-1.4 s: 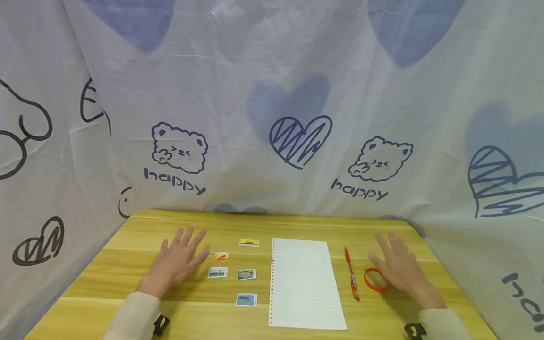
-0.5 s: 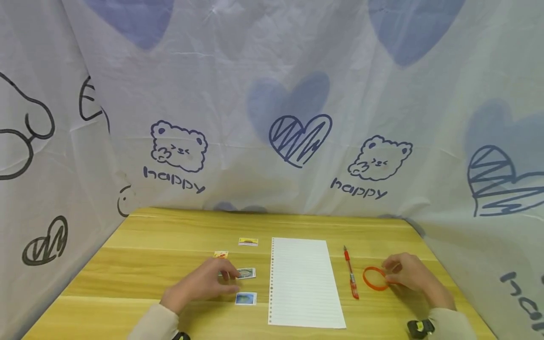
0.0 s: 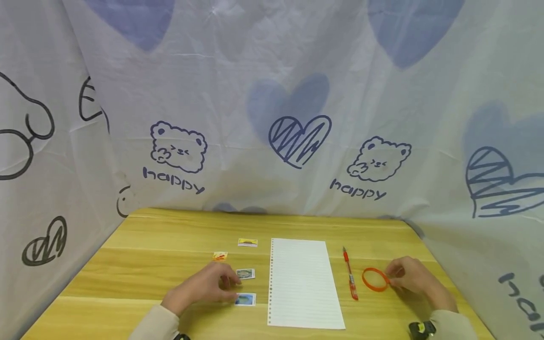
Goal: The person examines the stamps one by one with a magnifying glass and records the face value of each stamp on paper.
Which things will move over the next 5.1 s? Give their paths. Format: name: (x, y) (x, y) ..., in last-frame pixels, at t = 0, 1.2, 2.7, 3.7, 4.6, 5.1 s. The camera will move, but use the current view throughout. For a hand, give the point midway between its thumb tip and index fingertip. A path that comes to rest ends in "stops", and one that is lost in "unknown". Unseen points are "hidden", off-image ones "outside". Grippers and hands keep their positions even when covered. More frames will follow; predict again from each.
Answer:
orange magnifying glass: (379, 280) (380, 281) (361, 264) (318, 267) (300, 274) (289, 276)
right hand: (380, 273) (386, 278) (369, 264) (329, 265) (314, 268) (303, 270)

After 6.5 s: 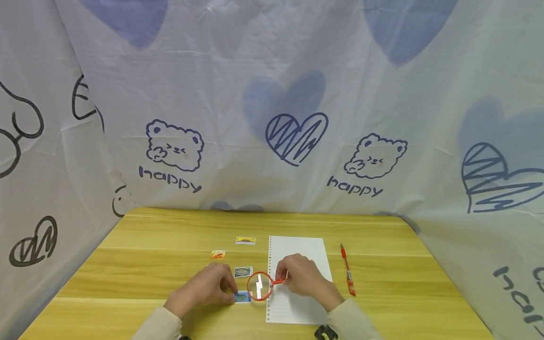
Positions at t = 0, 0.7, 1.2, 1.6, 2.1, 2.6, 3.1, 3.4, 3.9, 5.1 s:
orange magnifying glass: (264, 285) (260, 290) (258, 292) (258, 292) (259, 291) (261, 290) (267, 285) (276, 281) (295, 273) (350, 263)
right hand: (281, 275) (277, 279) (276, 280) (275, 281) (276, 281) (278, 279) (285, 276) (292, 273) (309, 266) (359, 264)

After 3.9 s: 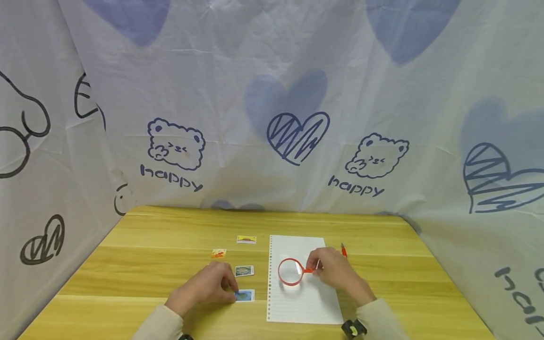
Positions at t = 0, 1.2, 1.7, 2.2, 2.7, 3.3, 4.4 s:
orange magnifying glass: (296, 272) (350, 263) (370, 261) (382, 264) (390, 264) (395, 265) (395, 266)
right hand: (310, 266) (359, 264) (377, 263) (388, 266) (396, 267) (401, 268) (403, 270)

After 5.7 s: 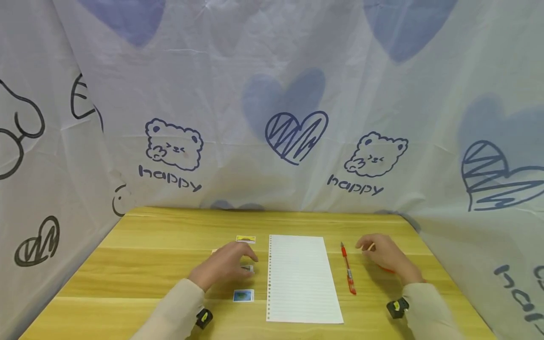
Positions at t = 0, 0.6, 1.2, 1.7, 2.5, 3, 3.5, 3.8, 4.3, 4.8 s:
red pen: (348, 268) (348, 268) (348, 270) (347, 270) (346, 271) (342, 258) (338, 233) (334, 231) (326, 228) (318, 235)
left hand: (255, 262) (267, 257) stops
right hand: (354, 247) (340, 252) (340, 255) (340, 255) (341, 256) (336, 250) (328, 238) (322, 237) (312, 234) (302, 238)

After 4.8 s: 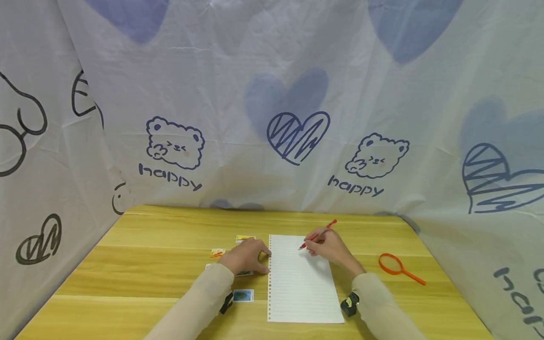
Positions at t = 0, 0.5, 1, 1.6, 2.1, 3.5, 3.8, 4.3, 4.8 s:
red pen: (318, 235) (312, 239) (308, 240) (305, 240) (303, 240) (306, 242) (306, 240) (310, 240) (318, 242)
right hand: (303, 238) (294, 243) (290, 246) (287, 246) (286, 246) (289, 248) (289, 246) (291, 245) (303, 245)

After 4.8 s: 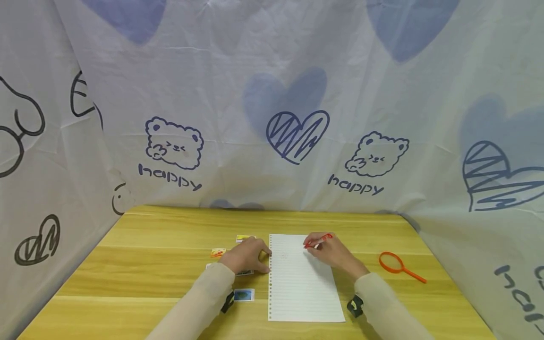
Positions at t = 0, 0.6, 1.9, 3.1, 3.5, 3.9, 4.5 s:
red pen: (318, 242) (333, 256) (350, 270) (349, 274) stops
left hand: (269, 259) (269, 258) (269, 259) (269, 258) (269, 259) (269, 259) (257, 251)
right hand: (303, 244) (323, 243) (342, 252) (341, 252) (341, 254) (340, 254) (341, 250)

